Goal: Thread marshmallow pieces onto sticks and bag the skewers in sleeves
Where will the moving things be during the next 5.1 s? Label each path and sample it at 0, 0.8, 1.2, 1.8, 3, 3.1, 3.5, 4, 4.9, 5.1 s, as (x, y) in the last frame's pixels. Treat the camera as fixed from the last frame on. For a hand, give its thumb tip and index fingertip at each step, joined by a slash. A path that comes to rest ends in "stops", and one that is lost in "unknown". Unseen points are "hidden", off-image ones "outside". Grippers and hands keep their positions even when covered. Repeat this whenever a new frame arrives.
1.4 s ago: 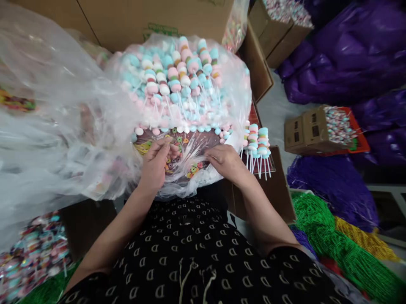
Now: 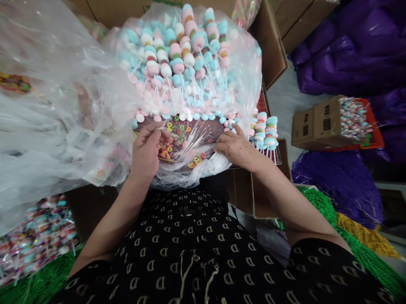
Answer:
white skewer stick: hidden (192, 147) (191, 150) (221, 134) (213, 144) (216, 136) hidden hidden (214, 127) (211, 135)
left hand: (160, 127)/(161, 126) (184, 145)/(186, 139) (186, 144)/(186, 142) (199, 152)/(203, 146) (171, 123)/(174, 127) (158, 123)/(162, 129) (148, 118)/(148, 111) (153, 117)/(154, 114) (168, 129)/(174, 121) (168, 130)/(171, 121)
right hand: (217, 146)/(217, 153) (196, 150)/(192, 153) (192, 152)/(190, 157) (236, 124)/(225, 113) (206, 146)/(198, 140) (212, 144)/(205, 139) (223, 132)/(213, 126) (214, 119)/(210, 117) (219, 136)/(210, 132) (211, 138)/(202, 136)

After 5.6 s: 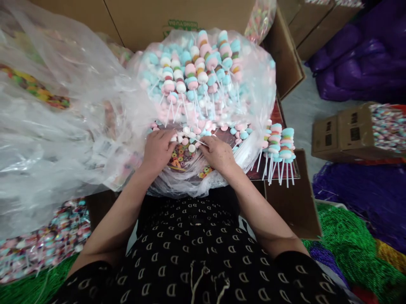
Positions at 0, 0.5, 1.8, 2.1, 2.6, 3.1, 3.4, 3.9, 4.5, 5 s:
white skewer stick: (204, 144) (210, 147) (216, 154) (209, 168) (204, 169) (205, 170) (206, 171) (205, 170) (204, 167) (205, 166)
pink and white marshmallow: (174, 138) (174, 136) (194, 152) (192, 150) (193, 151) (196, 154) (198, 155) (205, 161) (202, 159) (205, 164)
left hand: (174, 142)/(178, 133) (173, 139)/(177, 130) (197, 151)/(198, 144) (193, 149)/(198, 142) (193, 150)/(198, 139) (194, 157)/(201, 146) (197, 158)/(204, 148) (201, 166)/(212, 154) (198, 153)/(205, 154) (209, 164)/(210, 165)
right hand: (201, 145)/(199, 142) (203, 145)/(205, 148) (211, 157)/(203, 151) (211, 179)/(200, 178) (211, 182)/(199, 181) (207, 180)/(198, 182) (206, 180)/(197, 182) (202, 172)/(204, 185) (201, 170)/(192, 173) (204, 172)/(197, 180)

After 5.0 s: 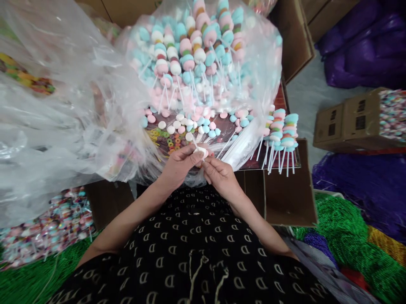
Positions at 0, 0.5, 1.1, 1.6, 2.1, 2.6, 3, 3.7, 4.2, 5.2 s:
white skewer stick: (202, 155) (209, 155) (208, 156) (190, 158) (195, 160) (203, 157) (199, 160) (193, 162) (219, 144) (227, 136)
pink and white marshmallow: (202, 153) (207, 150) (206, 152) (192, 161) (194, 157) (200, 153) (197, 156) (192, 161) (218, 141) (225, 127)
orange candy ring: hidden hidden hidden (177, 143) (186, 146) (198, 148) (194, 151) (189, 156) (218, 137) (224, 121)
orange candy ring: hidden hidden hidden hidden hidden hidden (173, 152) (182, 146) (217, 134) (223, 118)
left hand: (206, 152)/(207, 154) (177, 141)/(180, 140) (170, 152)/(171, 151) (178, 141)/(175, 141) (185, 149)/(185, 146) (170, 154)/(172, 155) (173, 153)/(174, 152) (181, 148)/(180, 145) (183, 140)/(186, 136) (199, 144)/(196, 142)
right hand: (201, 161)/(194, 169) (208, 157)/(203, 164) (206, 158)/(201, 165) (194, 169)/(187, 173) (195, 166)/(189, 171) (201, 160)/(194, 166) (197, 164)/(193, 171) (193, 168)/(190, 175) (215, 149)/(210, 156) (216, 139)/(213, 139)

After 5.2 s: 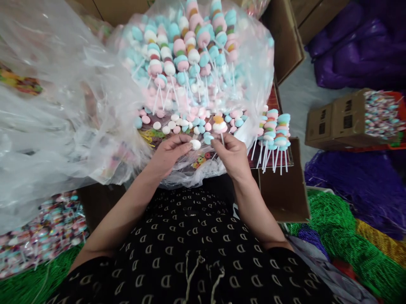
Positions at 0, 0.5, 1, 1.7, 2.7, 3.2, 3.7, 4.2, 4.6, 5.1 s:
white skewer stick: (222, 137) (211, 143) (209, 143) (203, 161) (199, 161) (198, 158) (195, 158) (194, 157) (216, 148) (206, 152)
pink and white marshmallow: (220, 127) (209, 135) (208, 135) (202, 159) (197, 159) (196, 154) (192, 155) (194, 157) (216, 146) (205, 150)
blue and white marshmallow: (195, 144) (201, 145) (198, 145) (189, 137) (189, 141) (193, 142) (185, 143) (191, 147) (213, 133) (202, 137)
orange candy ring: (219, 122) (207, 130) (206, 129) (199, 154) (194, 153) (194, 149) (188, 150) (202, 145) (215, 140) (203, 143)
orange candy ring: (218, 119) (207, 128) (206, 126) (198, 153) (193, 151) (193, 148) (187, 148) (201, 143) (214, 138) (203, 142)
left hand: (194, 145)/(192, 143) (199, 146)/(195, 145) (201, 147)/(200, 138) (189, 136)/(188, 132) (190, 145)/(191, 138) (188, 148)/(192, 139) (183, 130)/(190, 137) (187, 137)/(197, 147) (168, 141)/(171, 139) (173, 146)/(174, 147)
right hand: (212, 139)/(209, 140) (201, 148)/(199, 148) (200, 147)/(197, 145) (203, 169)/(194, 172) (196, 168)/(187, 170) (195, 161)/(187, 167) (197, 167)/(193, 168) (196, 165)/(192, 171) (216, 157)/(210, 161) (208, 160)/(201, 165)

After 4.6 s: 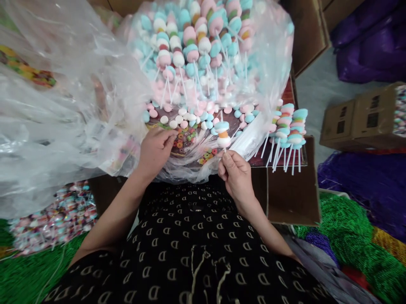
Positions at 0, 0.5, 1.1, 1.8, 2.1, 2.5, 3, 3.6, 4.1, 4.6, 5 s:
white skewer stick: (224, 144) (213, 148) (197, 155) (199, 154) (208, 151) (202, 156) (199, 158) (198, 155) (199, 152) (201, 154) (197, 156)
pink and white marshmallow: (224, 141) (212, 145) (196, 154) (198, 152) (206, 148) (201, 153) (198, 156) (197, 153) (198, 150) (201, 153) (196, 154)
blue and white marshmallow: (222, 127) (209, 132) (189, 145) (193, 143) (201, 137) (194, 142) (192, 146) (192, 144) (192, 139) (195, 143) (191, 145)
orange candy ring: (223, 135) (211, 139) (192, 150) (195, 148) (204, 143) (197, 148) (195, 151) stops
orange candy ring: (223, 133) (210, 137) (192, 148) (195, 146) (203, 142) (197, 147) (194, 149) stops
yellow-orange candy ring: hidden hidden (181, 133) (190, 136) (198, 132) (190, 137) (189, 140) (191, 139) (190, 132) hidden hidden
orange candy ring: hidden hidden hidden hidden hidden (178, 143) (184, 134) (191, 137) (189, 129) hidden hidden
left hand: (174, 135)/(178, 134) (180, 141)/(181, 142) (181, 134)/(179, 131) (185, 136)/(188, 134) (178, 147)/(180, 144) (179, 143)/(178, 143) (185, 137)/(182, 137) (188, 127)/(188, 136) (197, 130)/(200, 143) (196, 135)/(203, 145) (185, 123)/(194, 137)
right hand: (224, 153)/(217, 157) (215, 156)/(207, 161) (201, 164)/(196, 172) (203, 162)/(197, 169) (212, 159)/(204, 165) (206, 163)/(200, 170) (203, 166)/(197, 171) (200, 163)/(193, 169) (199, 160)/(194, 168) (199, 159)/(190, 166) (198, 162)/(191, 170)

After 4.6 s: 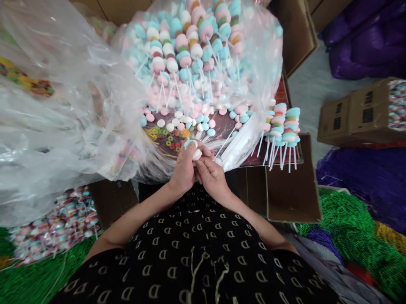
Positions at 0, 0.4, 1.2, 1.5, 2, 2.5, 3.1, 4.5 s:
white skewer stick: (197, 155) (193, 157) (238, 138) (234, 134) (215, 124) (226, 127) (218, 130) (203, 152)
pink and white marshmallow: (197, 155) (192, 156) (238, 135) (234, 131) (213, 122) (224, 124) (217, 127) (203, 151)
blue and white marshmallow: (191, 144) (187, 147) (239, 123) (236, 119) (206, 116) (220, 113) (217, 114) (198, 141)
pink and blue marshmallow: hidden hidden hidden hidden hidden (196, 131) (206, 136) (188, 126)
orange candy ring: (190, 151) (189, 151) (238, 129) (235, 126) (210, 119) (221, 119) (217, 121) (200, 146)
orange candy ring: (189, 150) (188, 150) (239, 128) (236, 124) (208, 118) (221, 118) (217, 120) (199, 145)
yellow-orange candy ring: hidden hidden (239, 117) (236, 113) (200, 113) (214, 110) (216, 108) (194, 136)
orange candy ring: hidden hidden (240, 114) (236, 110) (199, 112) (212, 108) (216, 104) (192, 134)
left hand: (191, 137)/(199, 147) (180, 126)/(190, 139) (212, 136)/(215, 132) (208, 135)/(213, 135) (196, 142)/(205, 141) (197, 132)/(195, 127) (208, 138)/(207, 132) (189, 123)/(187, 119)
right hand: (195, 161)/(188, 167) (195, 163)/(188, 172) (237, 143)/(226, 147) (229, 139)/(223, 139) (218, 129)/(213, 123) (220, 128)/(217, 126) (207, 135)/(210, 141) (204, 159)/(198, 166)

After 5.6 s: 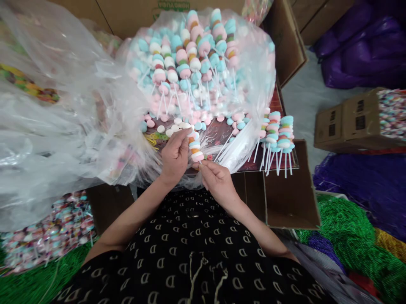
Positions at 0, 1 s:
pink and blue marshmallow: (192, 134) (184, 133)
left hand: (189, 137)/(194, 131) (180, 122)/(185, 129)

